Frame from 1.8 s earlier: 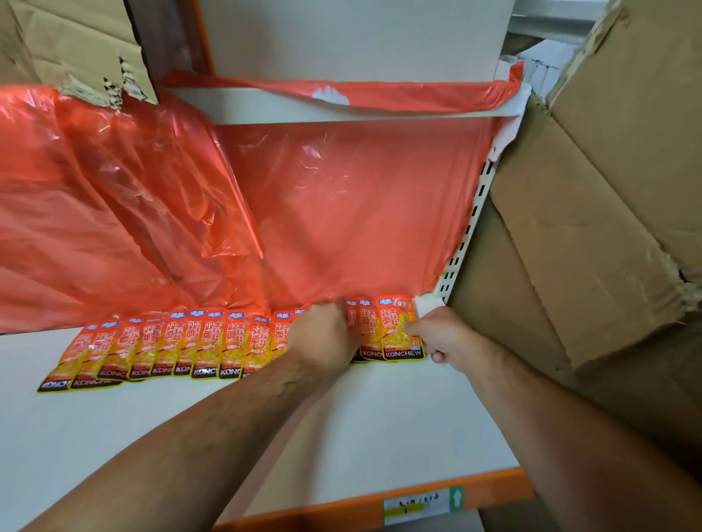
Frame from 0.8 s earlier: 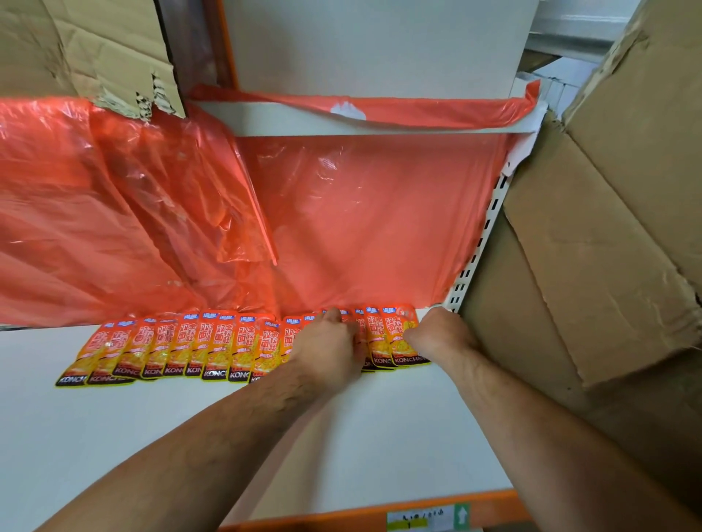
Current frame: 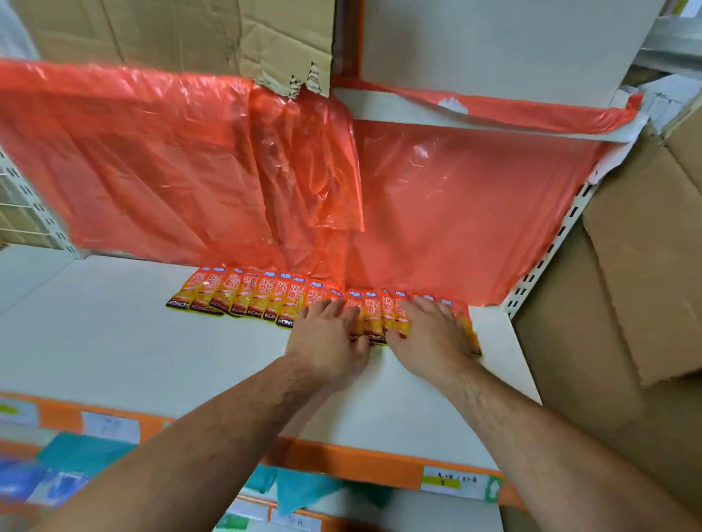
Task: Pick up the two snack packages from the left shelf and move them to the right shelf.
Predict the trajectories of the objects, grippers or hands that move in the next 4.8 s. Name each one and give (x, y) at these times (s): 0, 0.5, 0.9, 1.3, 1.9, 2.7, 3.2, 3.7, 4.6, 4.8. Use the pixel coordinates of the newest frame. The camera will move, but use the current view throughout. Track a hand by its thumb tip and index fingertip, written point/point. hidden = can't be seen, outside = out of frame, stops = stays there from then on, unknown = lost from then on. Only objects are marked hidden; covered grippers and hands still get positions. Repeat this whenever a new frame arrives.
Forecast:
left hand: (366, 336)/(358, 305) (101, 401)/(104, 360) outside outside outside outside outside outside outside outside
right hand: (392, 327)/(399, 298) (144, 389)/(165, 341) outside outside outside outside outside outside outside outside

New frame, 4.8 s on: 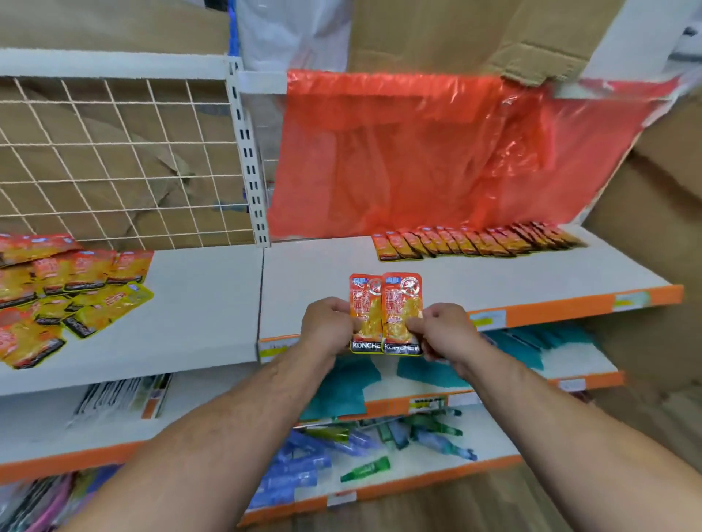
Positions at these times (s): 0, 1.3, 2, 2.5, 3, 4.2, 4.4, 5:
red and yellow snack packet: (403, 314) (591, 252) (606, 231) (596, 234) (585, 232) (575, 238) (579, 235) (585, 233)
red and yellow snack packet: (366, 314) (555, 246) (576, 229) (577, 235) (570, 235) stops
left hand: (359, 324)/(356, 315) (548, 254)/(544, 243) (569, 225)/(568, 217) (570, 229)/(567, 232) (559, 218)/(555, 219) (550, 224)/(545, 229) (552, 225)/(544, 229) (513, 249)/(488, 233)
right hand: (410, 324)/(427, 327) (598, 259)/(615, 260) (611, 233)/(617, 234) (608, 236)/(608, 236) (592, 233)/(603, 234) (593, 231)/(594, 238) (593, 222)/(597, 228) (525, 243)/(517, 229)

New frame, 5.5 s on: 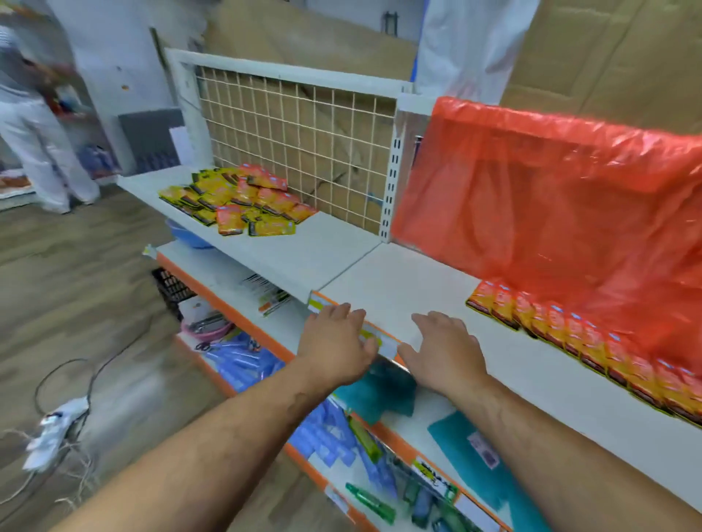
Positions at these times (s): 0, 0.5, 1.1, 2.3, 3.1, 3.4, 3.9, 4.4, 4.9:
red and yellow snack packet: (299, 212) (299, 212) (299, 212) (320, 206) (392, 295) (439, 322) (496, 321) (512, 325) (510, 325)
red and yellow snack packet: (283, 204) (283, 204) (283, 204) (300, 195) (375, 286) (417, 309) (474, 307) (480, 314) (478, 315)
left hand: (372, 337)/(359, 316) (251, 288)/(240, 277) (264, 214)/(261, 211) (289, 195)/(290, 196) (363, 277)/(365, 280) (402, 298)/(404, 299) (463, 301)/(457, 298) (467, 305)/(464, 302) (469, 305)/(463, 301)
right hand: (401, 339)/(413, 310) (281, 276)/(290, 258) (287, 216)/(297, 220) (319, 211)/(320, 212) (400, 305)/(401, 309) (444, 332)/(444, 338) (501, 330)/(504, 334) (515, 332)/(529, 336) (512, 331)/(528, 336)

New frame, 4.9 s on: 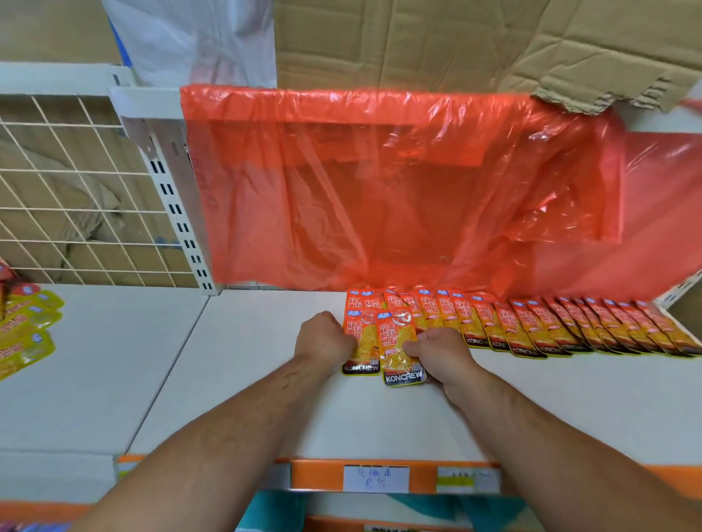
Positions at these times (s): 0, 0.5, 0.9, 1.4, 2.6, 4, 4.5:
red and yellow snack packet: (399, 347) (381, 342) (379, 342) (375, 330) stops
left hand: (349, 338)/(340, 335) (331, 326)/(324, 320) (328, 332)/(322, 324) (322, 344)/(319, 319) outside outside outside
right hand: (403, 349)/(422, 353) (390, 344)/(403, 351) (391, 341)/(401, 348) (352, 346)/(364, 322) (4, 433)/(24, 380) outside/(1, 283) outside

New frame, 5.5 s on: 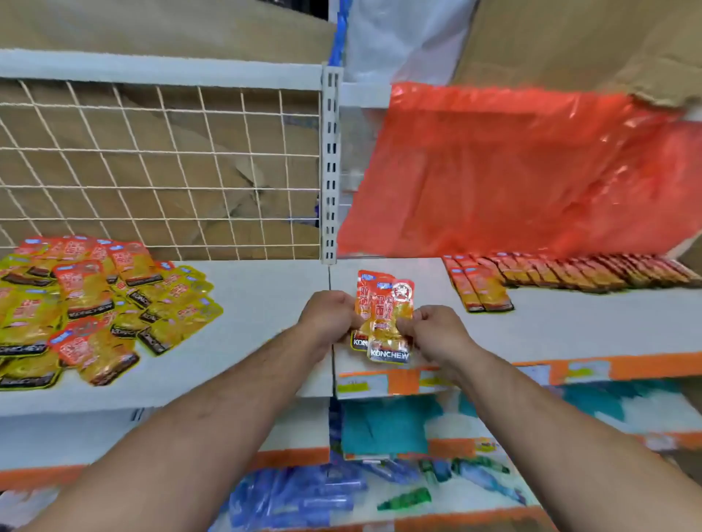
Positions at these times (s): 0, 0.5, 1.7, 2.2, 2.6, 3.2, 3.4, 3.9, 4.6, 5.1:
red and yellow snack packet: (391, 320) (547, 331) (552, 290) (531, 287) (524, 285) (519, 287) stops
red and yellow snack packet: (369, 309) (507, 313) (511, 288) (506, 285) (503, 287) stops
left hand: (356, 325)/(357, 315) (485, 325)/(487, 319) (491, 288)/(488, 288) (493, 268)/(481, 268) (486, 269)/(472, 268) (487, 278)/(471, 270) (486, 283)/(465, 267) (429, 316)/(391, 300) (202, 394)/(161, 371) (110, 362)/(78, 365)
right hand: (392, 323)/(411, 328) (540, 334)/(562, 344) (544, 290)/(564, 291) (527, 287)/(544, 288) (527, 290)/(546, 292) (523, 279)/(528, 281) (507, 284)/(497, 267) (443, 319)/(420, 287) (233, 385)/(216, 342) (130, 345)/(121, 315)

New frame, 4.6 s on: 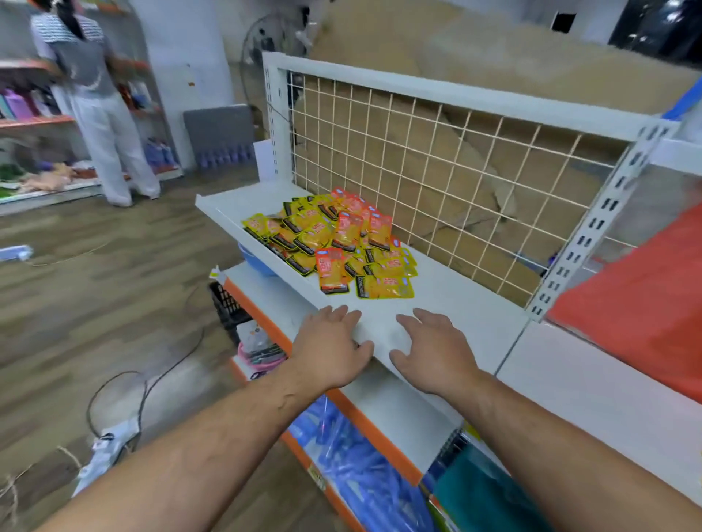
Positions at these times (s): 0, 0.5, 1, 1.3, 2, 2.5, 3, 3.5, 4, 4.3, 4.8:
red and yellow snack packet: (332, 270) (332, 270) (333, 260) (330, 254) (323, 255) (346, 284) (431, 354) (638, 504) outside outside outside
red and yellow snack packet: (348, 230) (348, 230) (349, 226) (350, 229) (359, 233) (377, 287) (481, 376) outside outside outside outside
left hand: (371, 338)/(358, 306) (336, 282)/(321, 273) (342, 266)/(317, 247) (336, 259)/(314, 245) (316, 256)/(309, 251) (340, 290)/(329, 281) (417, 360)/(418, 352) (619, 507)/(627, 503) outside outside outside
right hand: (391, 349)/(399, 312) (350, 280)/(356, 259) (345, 233)/(360, 230) (339, 233)/(364, 226) (348, 237)/(355, 236) (357, 277)/(366, 280) (467, 359)/(469, 354) outside/(678, 521) outside outside outside

